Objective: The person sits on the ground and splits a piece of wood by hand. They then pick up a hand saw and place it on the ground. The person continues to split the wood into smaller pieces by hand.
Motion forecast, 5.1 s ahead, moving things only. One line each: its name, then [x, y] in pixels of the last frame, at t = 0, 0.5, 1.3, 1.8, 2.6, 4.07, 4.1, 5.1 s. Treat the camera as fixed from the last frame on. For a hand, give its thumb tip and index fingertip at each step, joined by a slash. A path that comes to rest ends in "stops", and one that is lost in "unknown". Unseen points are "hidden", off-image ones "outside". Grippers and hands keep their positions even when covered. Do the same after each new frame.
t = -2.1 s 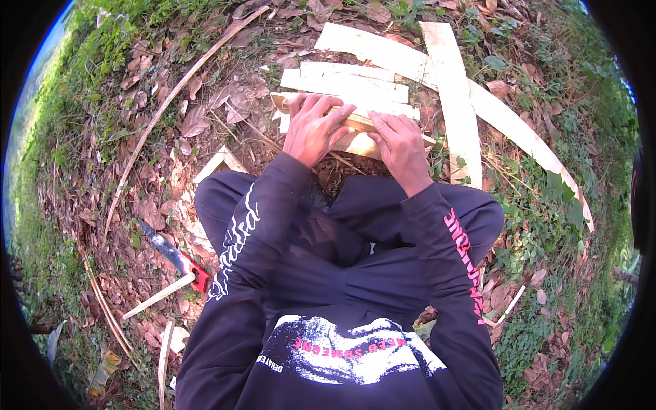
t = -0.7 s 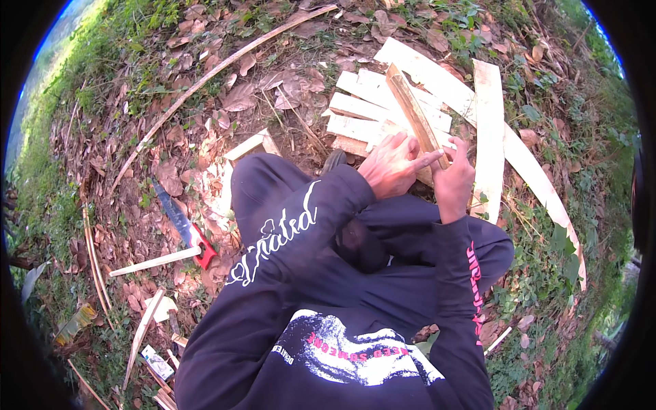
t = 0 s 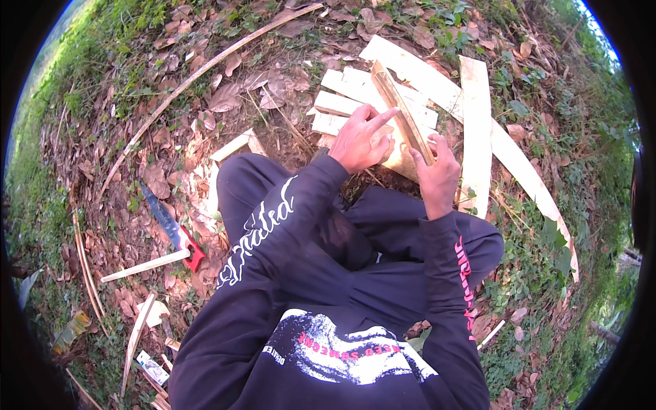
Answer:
short wooden board: [400, 118] [377, 129] [380, 125] [378, 113] [390, 122] [409, 149] [409, 149] [374, 188]
joined wooden sticks: [473, 348] [473, 348] [473, 348] [473, 348] [473, 348] [451, 334] [450, 334] [502, 304]
left hand: [387, 139]/[396, 110] [401, 146]/[388, 148] [394, 143]/[376, 114] [401, 161]/[412, 129] [398, 154]/[412, 134] [377, 137]/[384, 122] [376, 137]/[383, 122] [351, 173]/[359, 153]
right hand: [415, 150]/[432, 141] [396, 163]/[404, 153] [406, 153]/[414, 150] [412, 151]/[422, 148] [401, 153]/[412, 148] [458, 315]/[462, 315] [457, 315]/[461, 314] [516, 297]/[516, 295]

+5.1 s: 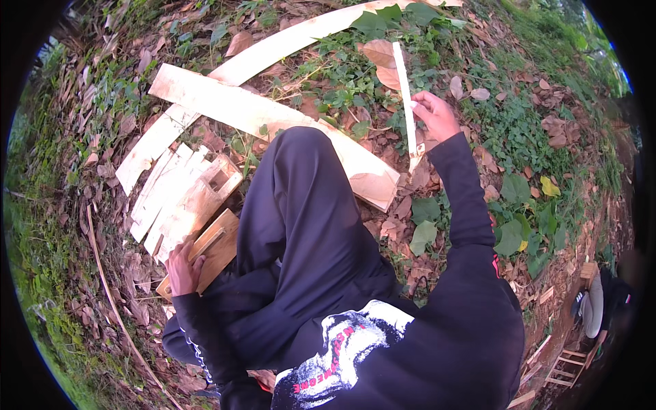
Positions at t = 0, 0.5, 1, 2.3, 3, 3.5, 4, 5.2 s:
joined wooden sticks: [410, 128] [385, 153] [397, 172] [456, 90] [470, 160] [432, 177] [419, 169] [328, 89]
short pale wooden stick: hidden hidden hidden [410, 167] [465, 103] [456, 73] [454, 87] [474, 96]
left hand: [202, 256]/[189, 242] [320, 155]/[339, 127] [364, 143]/[370, 127] [392, 136]/[386, 130] [356, 191]/[335, 172] [318, 222]/[277, 204] [330, 186]/[293, 187] [271, 149]/[250, 160]
right hand: [412, 104]/[410, 103] [379, 136]/[375, 133] [431, 147]/[410, 163] [471, 115]/[451, 142] [500, 133]/[499, 130] [473, 143]/[479, 129] [456, 148]/[478, 143] [395, 115]/[417, 115]

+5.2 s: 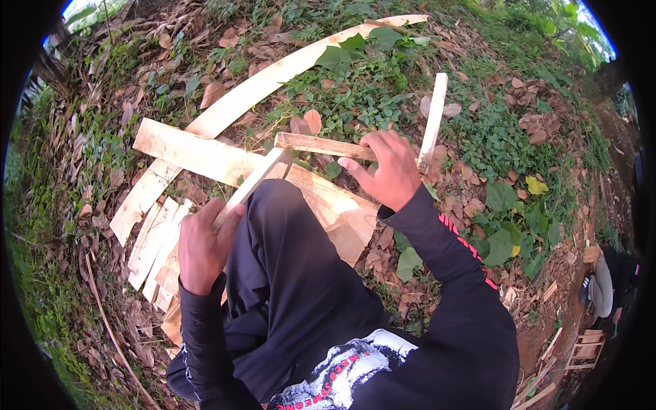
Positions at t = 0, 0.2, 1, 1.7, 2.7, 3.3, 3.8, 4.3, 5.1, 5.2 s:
joined wooden sticks: [284, 143] [225, 163] [190, 208] [250, 218] [226, 188] [188, 190] [194, 186] [225, 185] [228, 144] [226, 138]
short pale wooden stick: [434, 120] [376, 107] [341, 122] [372, 157] [419, 261] [443, 140] [334, 215] stops
left hand: [237, 210]/[222, 220] [198, 233]/[187, 248] [180, 276]/[174, 284] [226, 298]/[226, 304] [238, 253]/[259, 270] [206, 255]/[233, 269] [214, 257]/[241, 274] [240, 270]/[245, 288] [237, 219]/[250, 242] [232, 206]/[243, 229]
right hand: [349, 159]/[373, 154] [391, 161]/[396, 153] [373, 146]/[363, 139] [420, 95]/[414, 110] [484, 90]/[460, 101] [460, 102]/[450, 111] [412, 121]/[427, 109] [283, 179]/[297, 152] [277, 144]/[301, 128] [271, 142]/[297, 124]

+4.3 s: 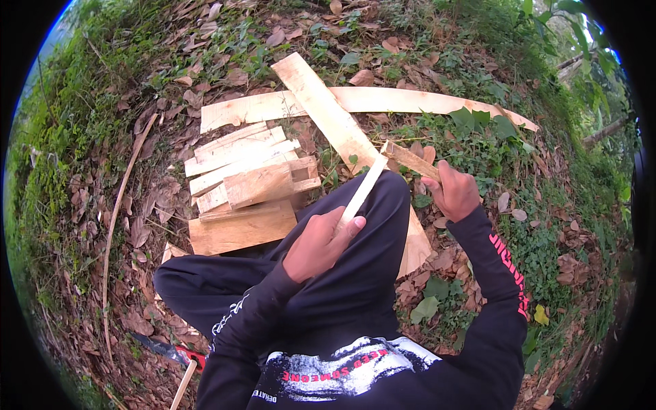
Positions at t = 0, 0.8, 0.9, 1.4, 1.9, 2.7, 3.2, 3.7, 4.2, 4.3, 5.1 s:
joined wooden sticks: [386, 152] [404, 127] [401, 122] [403, 114] [388, 120] [406, 184] [414, 153] [396, 221] [352, 145] [346, 143] [347, 216]
left hand: [360, 218]/[344, 236] [382, 181]/[372, 204] [382, 170]/[369, 192] [377, 170]/[362, 185] [364, 176]/[348, 186] [337, 213]/[313, 243] [362, 193]/[341, 218] [296, 246]/[279, 283] [296, 196]/[279, 210] [290, 190]/[277, 201] [266, 243]/[239, 252]
right hand: [422, 178]/[438, 168] [429, 153]/[447, 155] [422, 149]/[443, 150] [423, 142]/[436, 145] [412, 148]/[425, 157] [448, 222]/[446, 267] [421, 196]/[430, 222] [431, 260]/[425, 282] [393, 188]/[403, 202] [391, 182]/[402, 195] [410, 190]/[423, 162]

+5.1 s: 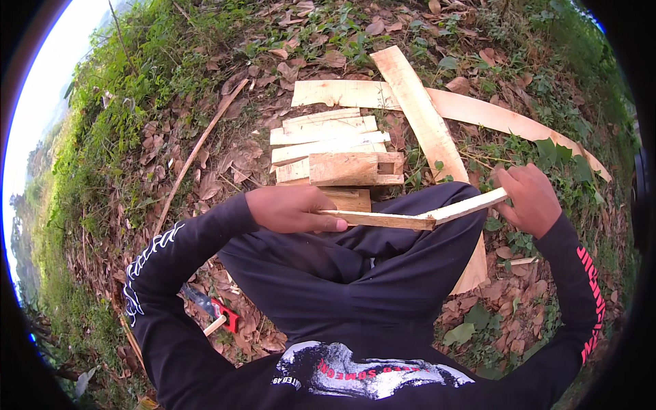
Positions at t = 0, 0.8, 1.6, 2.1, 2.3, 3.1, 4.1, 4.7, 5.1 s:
joined wooden sticks: [427, 220] [400, 169] [345, 169] [432, 152] [446, 175] [422, 173] [418, 179] stops
left hand: [344, 227]/[314, 228] [314, 194]/[290, 195] [309, 184]/[291, 187] [397, 154]/[368, 160] [415, 166]/[386, 169] [390, 171]/[355, 170] [386, 194]/[360, 209] [385, 197]/[363, 214] [386, 200]/[365, 216]
right hand: [489, 211]/[507, 186] [473, 174]/[499, 166] [394, 157]/[418, 150] [474, 141]/[496, 147] [485, 167]/[504, 180] [465, 174]/[481, 191] [462, 176]/[482, 190] stops

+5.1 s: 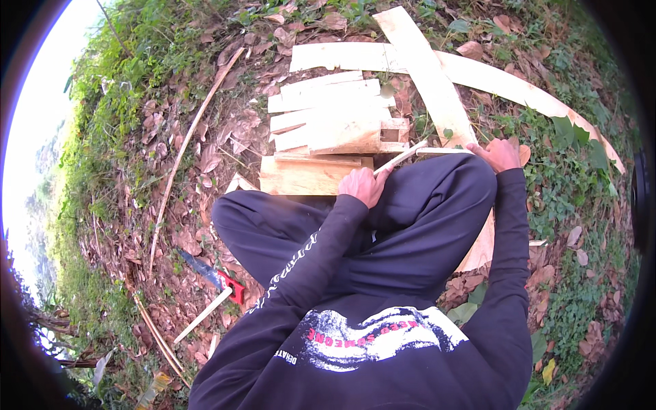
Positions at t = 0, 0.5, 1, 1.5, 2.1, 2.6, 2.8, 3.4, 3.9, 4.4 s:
joined wooden sticks: [420, 147] [422, 147] [441, 134] [424, 152] [432, 146] [429, 148] [429, 149] [434, 132] [430, 147] [440, 131]
left hand: [389, 170]/[367, 187] [391, 172]/[370, 188] [398, 139]/[378, 132] [388, 144]/[358, 134] [393, 160]/[363, 167] [396, 173]/[371, 185] [395, 174]/[371, 184] [395, 115]/[371, 114] [393, 132]/[371, 129] [415, 156]/[400, 170]
right hand: [468, 147]/[493, 164] [467, 148]/[495, 164] [488, 144]/[509, 144] [474, 153]/[498, 161] [480, 157]/[489, 175] [480, 157]/[495, 174] [480, 158]/[495, 175] [484, 141]/[503, 148] [480, 140]/[497, 160] [484, 164]/[481, 183]

